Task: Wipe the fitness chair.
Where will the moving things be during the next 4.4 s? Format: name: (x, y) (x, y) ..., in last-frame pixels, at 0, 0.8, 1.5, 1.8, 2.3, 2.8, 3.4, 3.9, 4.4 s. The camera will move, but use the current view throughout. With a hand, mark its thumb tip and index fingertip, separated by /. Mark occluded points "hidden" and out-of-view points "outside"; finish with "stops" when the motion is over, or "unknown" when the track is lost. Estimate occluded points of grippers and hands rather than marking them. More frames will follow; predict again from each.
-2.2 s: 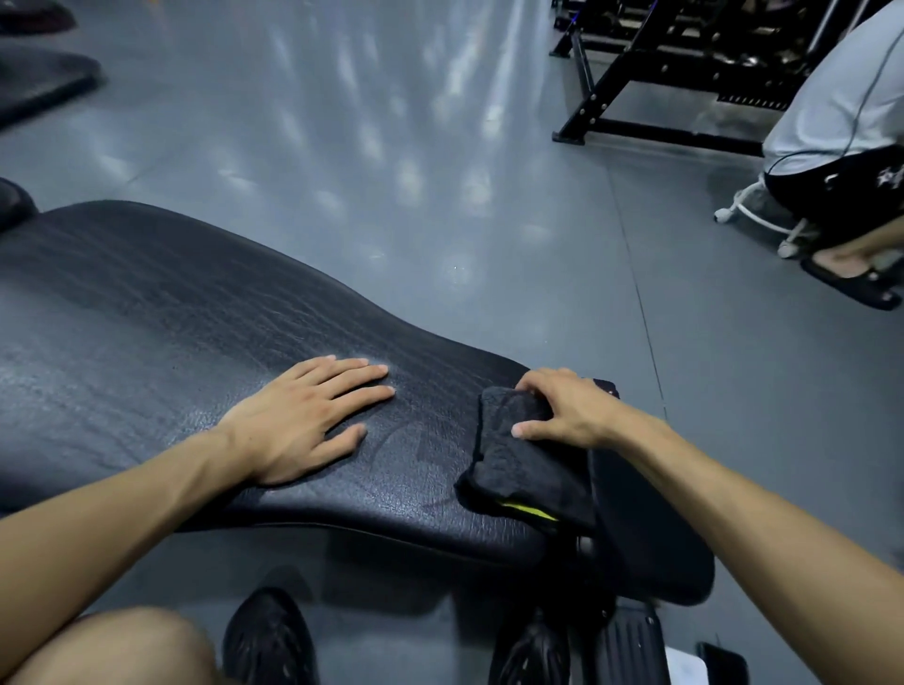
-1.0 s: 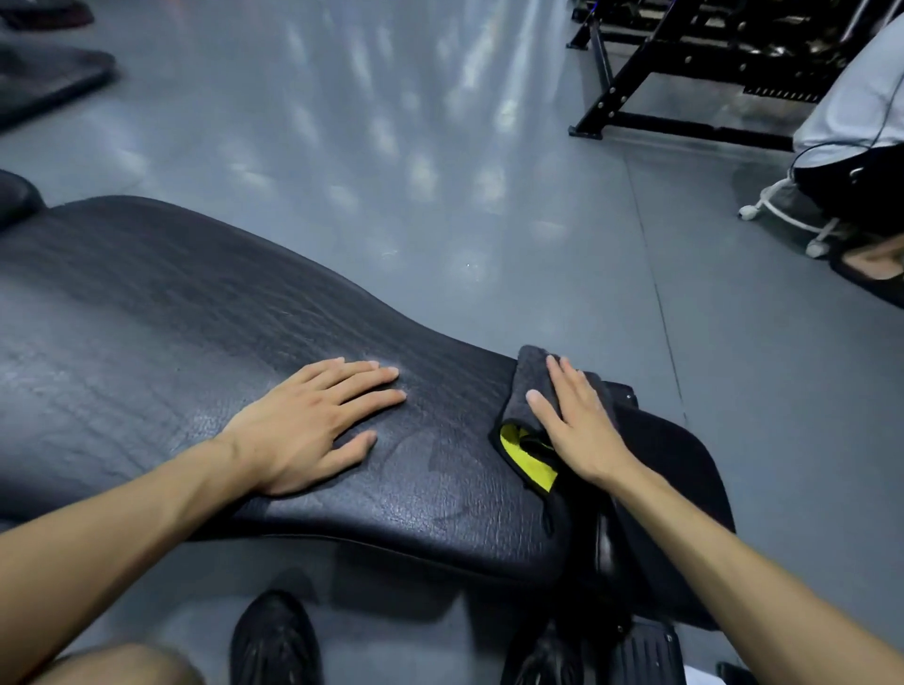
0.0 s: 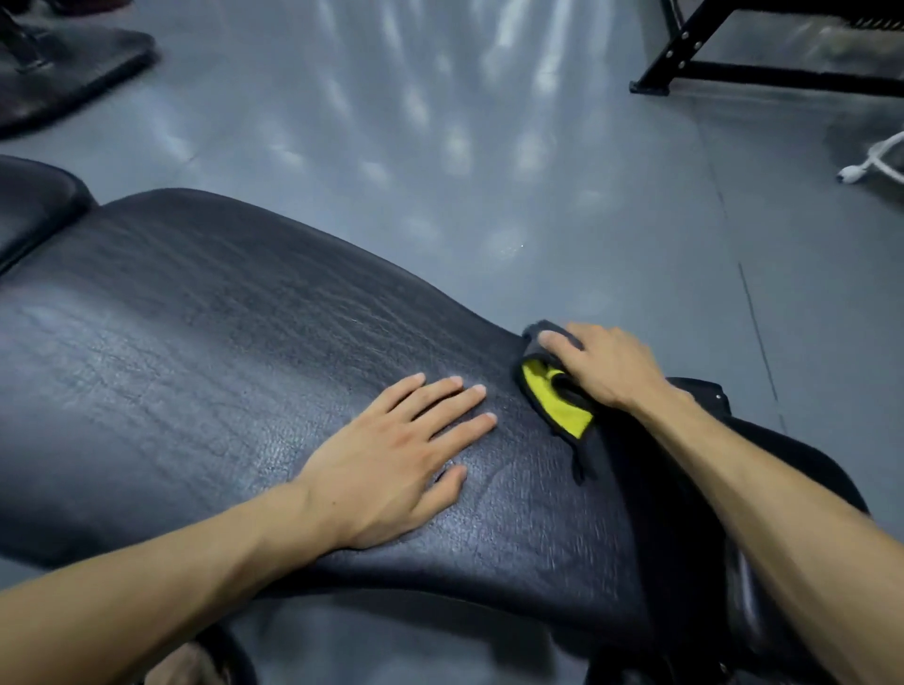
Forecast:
dark grey and yellow cleaning cloth: (559, 388) (516, 364) (363, 292) (434, 328) (227, 234) (104, 209) outside outside outside
left hand: (462, 465)/(483, 410) (221, 338)/(256, 317) (47, 281)/(144, 273) (75, 288)/(128, 267) outside/(36, 246) outside outside outside outside
right hand: (544, 337)/(570, 362) (503, 310)/(530, 349) (345, 242)/(390, 280) (419, 274)/(442, 311) (172, 190)/(222, 204) (27, 195)/(92, 219) outside outside outside

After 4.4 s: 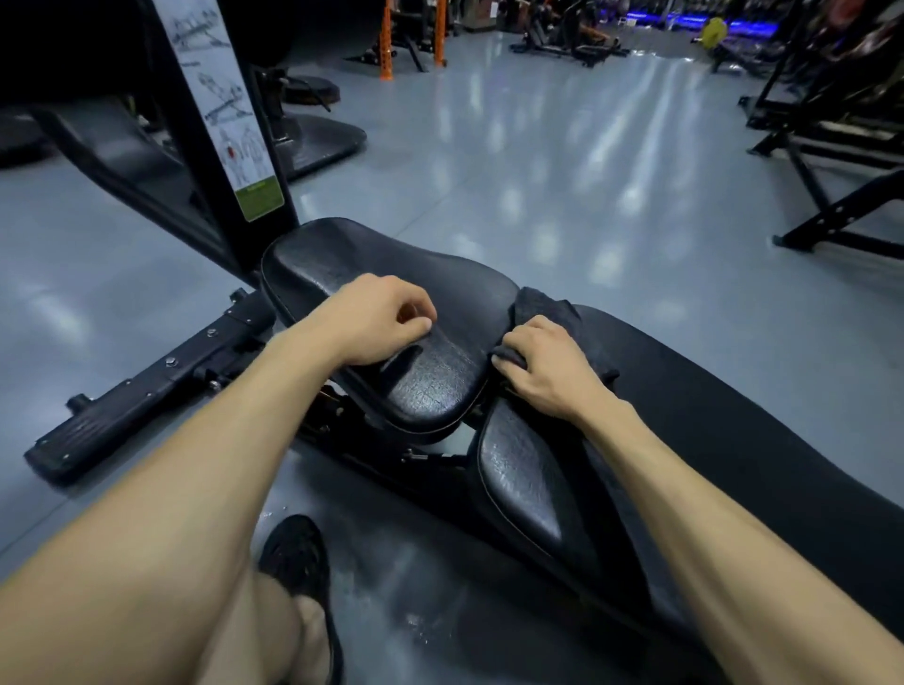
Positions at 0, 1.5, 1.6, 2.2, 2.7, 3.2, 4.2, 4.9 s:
dark grey and yellow cleaning cloth: (554, 342) (498, 295) (498, 301) (491, 293) (494, 289) (502, 248) (442, 288) (454, 267)
left hand: (426, 324)/(433, 324) (399, 291)/(414, 292) (400, 286)/(415, 290) (393, 328)/(407, 321) (390, 319)/(403, 321) (393, 306)/(406, 309) (423, 268)/(426, 254) (445, 311)/(461, 255)
right hand: (497, 357)/(518, 372) (480, 237)/(472, 261) (489, 260)/(486, 255) (485, 298)/(513, 264) (508, 292)/(508, 293) (511, 200)/(537, 227) (452, 245)/(460, 252) (445, 253)/(445, 260)

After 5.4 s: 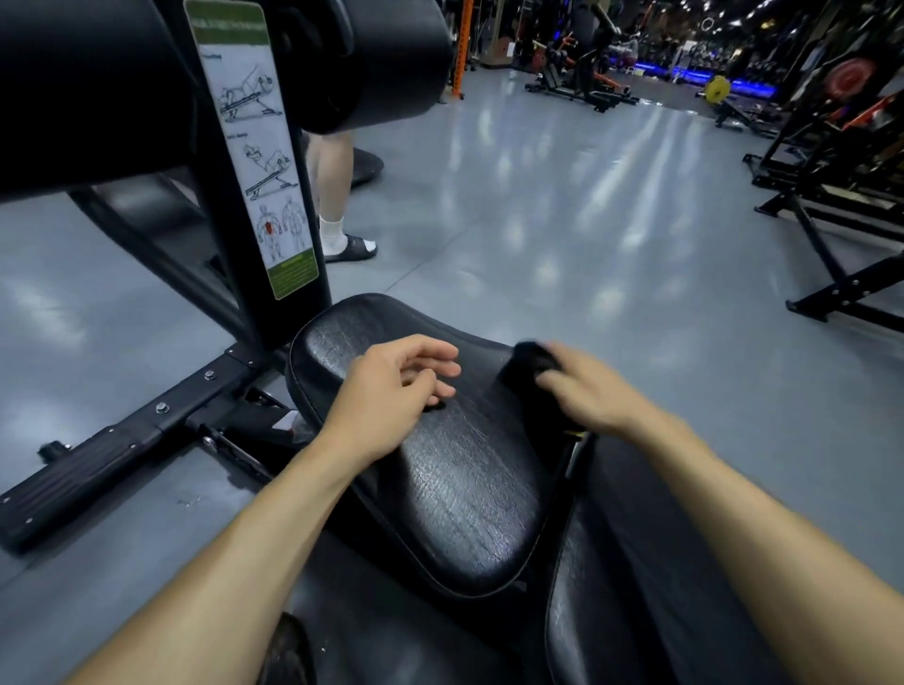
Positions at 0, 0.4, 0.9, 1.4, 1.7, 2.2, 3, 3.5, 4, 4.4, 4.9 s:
dark grey and yellow cleaning cloth: (544, 395) (544, 389) (528, 376) (518, 368) (434, 328) (353, 314) (260, 391) (264, 360) (282, 430) (372, 559) (337, 513)
left hand: (418, 380)/(455, 360) (390, 353)/(422, 344) (318, 339)/(338, 326) (313, 323)/(324, 307) (275, 326)/(289, 303) (210, 306)/(226, 280) (164, 321)/(189, 300) (157, 343)/(183, 321) (175, 338)/(205, 319) (174, 354)/(200, 336) (249, 357)/(273, 343)
right hand: (542, 382)/(532, 371) (529, 365)/(537, 354) (497, 325)/(516, 365) (488, 328)/(520, 366) (392, 283)/(421, 313) (302, 297)/(341, 307) (209, 412)/(268, 385) (222, 357)/(282, 349) (243, 480)/(285, 437) (340, 638)/(377, 587) (302, 586)/(344, 538)

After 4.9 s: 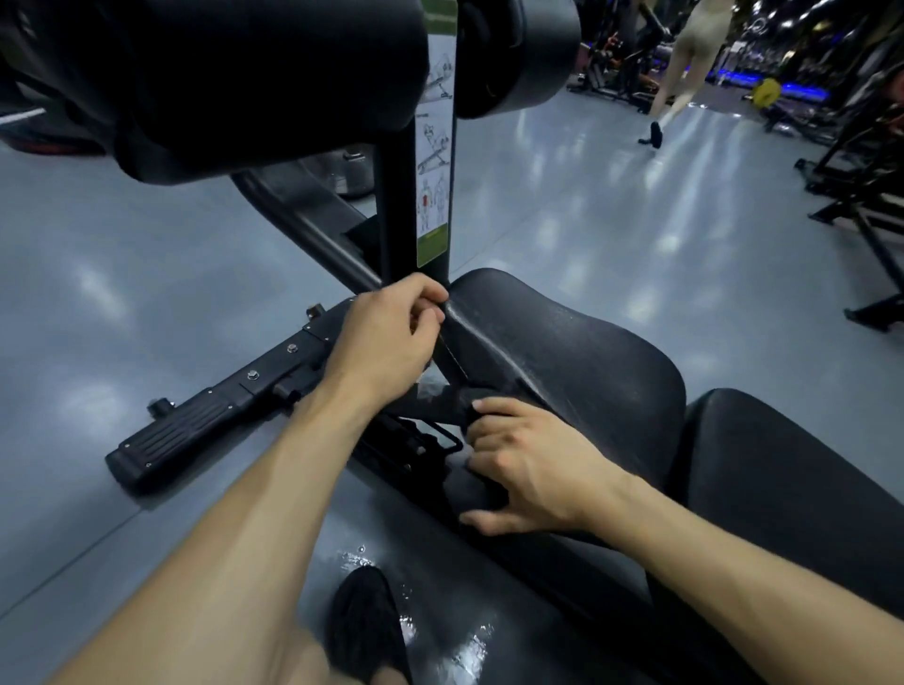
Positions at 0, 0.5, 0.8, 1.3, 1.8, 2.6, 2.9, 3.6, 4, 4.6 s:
dark grey and yellow cleaning cloth: (487, 452) (501, 501) (611, 617) (621, 605) (683, 577) (647, 575) (693, 652) (746, 659) (704, 575) (725, 591)
left hand: (427, 308)/(447, 297) (466, 323)/(490, 318) (483, 331)/(504, 324) (538, 351)/(561, 344) (564, 353)/(583, 347) (593, 368)/(610, 365) (609, 392)/(630, 392) (623, 418)/(642, 416) (653, 455)/(673, 456) (682, 491)/(698, 489)
right hand: (464, 510)/(492, 475) (479, 559)/(507, 524) (574, 660)/(621, 636) (575, 569)/(655, 607) (643, 587)/(697, 588) (591, 625)/(637, 595) outside outside/(753, 624) (650, 571)/(708, 512) (641, 592)/(717, 526)

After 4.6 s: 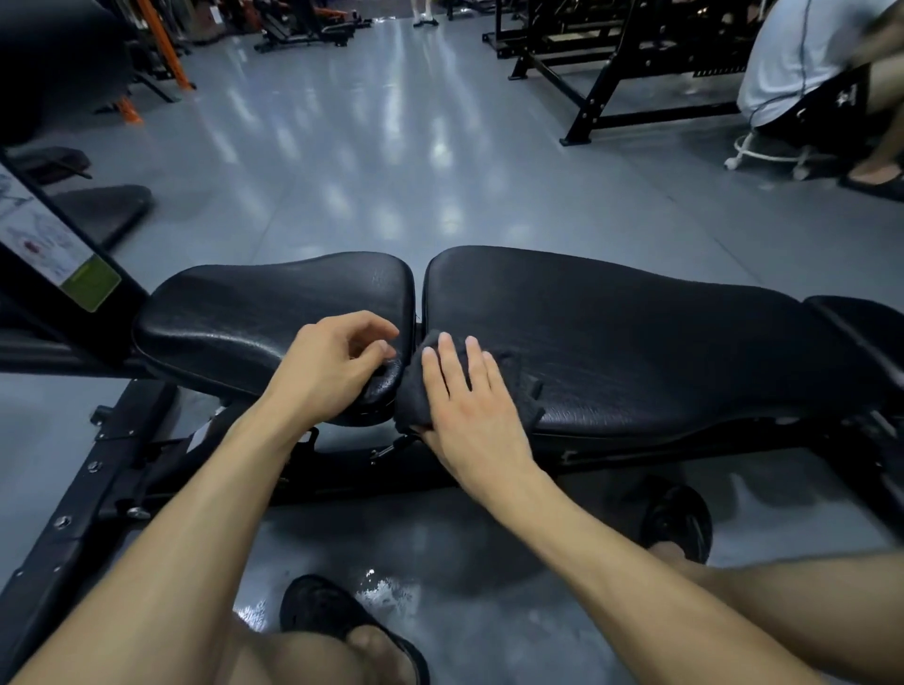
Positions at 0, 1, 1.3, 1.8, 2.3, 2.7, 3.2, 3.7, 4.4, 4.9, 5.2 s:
dark grey and yellow cleaning cloth: (469, 388) (557, 430) (567, 481) (559, 431) (500, 422) (630, 430) (659, 411) (691, 404) (709, 395) (716, 411) (720, 399)
left hand: (388, 346)/(398, 337) (428, 332)/(444, 331) (460, 339)/(477, 341) (475, 344)/(490, 345) (497, 342)/(513, 344) (506, 358)/(521, 361) (532, 368)/(548, 367) (610, 376)/(628, 363) (633, 375)/(649, 360) (624, 378)/(650, 364) (672, 384)/(689, 368)
right hand: (426, 430)/(440, 351) (541, 445)/(578, 388) (583, 474)/(616, 456) (581, 418)/(644, 458) (521, 409)/(552, 444) (661, 399)/(660, 430) (676, 377)/(691, 416) (716, 377)/(759, 423) (743, 369)/(772, 412) (756, 391)/(755, 424) (759, 375)/(760, 411)

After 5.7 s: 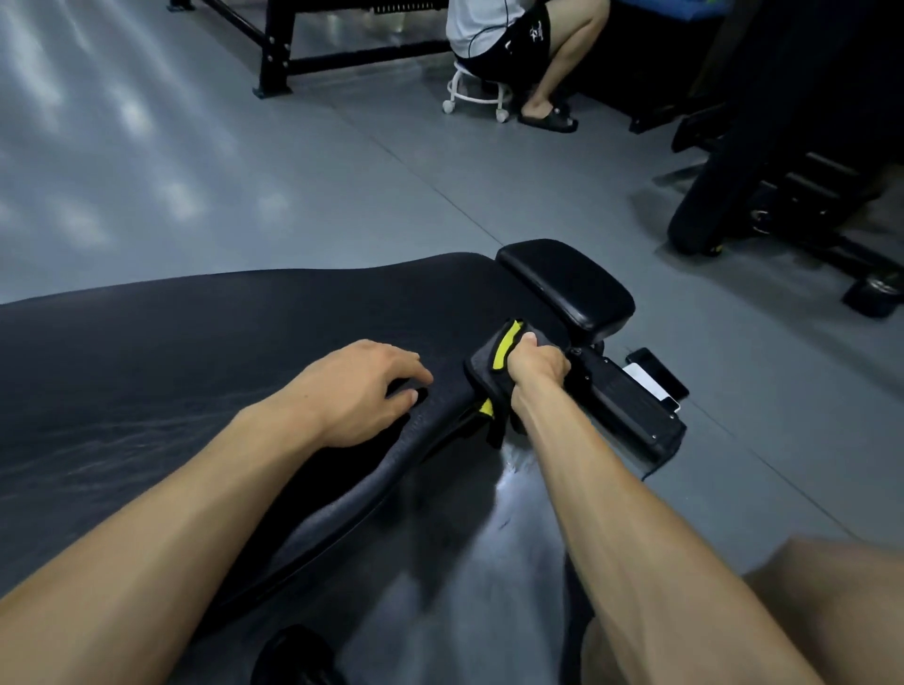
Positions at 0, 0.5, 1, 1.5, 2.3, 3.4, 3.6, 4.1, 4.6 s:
dark grey and yellow cleaning cloth: (508, 367) (548, 347) (587, 300) (683, 311) (594, 331) (617, 320) (624, 306) (564, 251) (554, 260)
left hand: (416, 380)/(436, 368) (379, 369)/(396, 357) (469, 405)/(483, 387) (498, 358)/(508, 340) (501, 312)/(494, 301) (497, 319)/(492, 307) stops
right hand: (533, 338)/(547, 365) (561, 311)/(575, 332) (611, 252)/(609, 276) (709, 265)/(694, 287) (619, 312)/(637, 327) (630, 287)/(625, 301) (618, 269)/(613, 284) (543, 222)/(549, 236) (540, 270)/(523, 257)

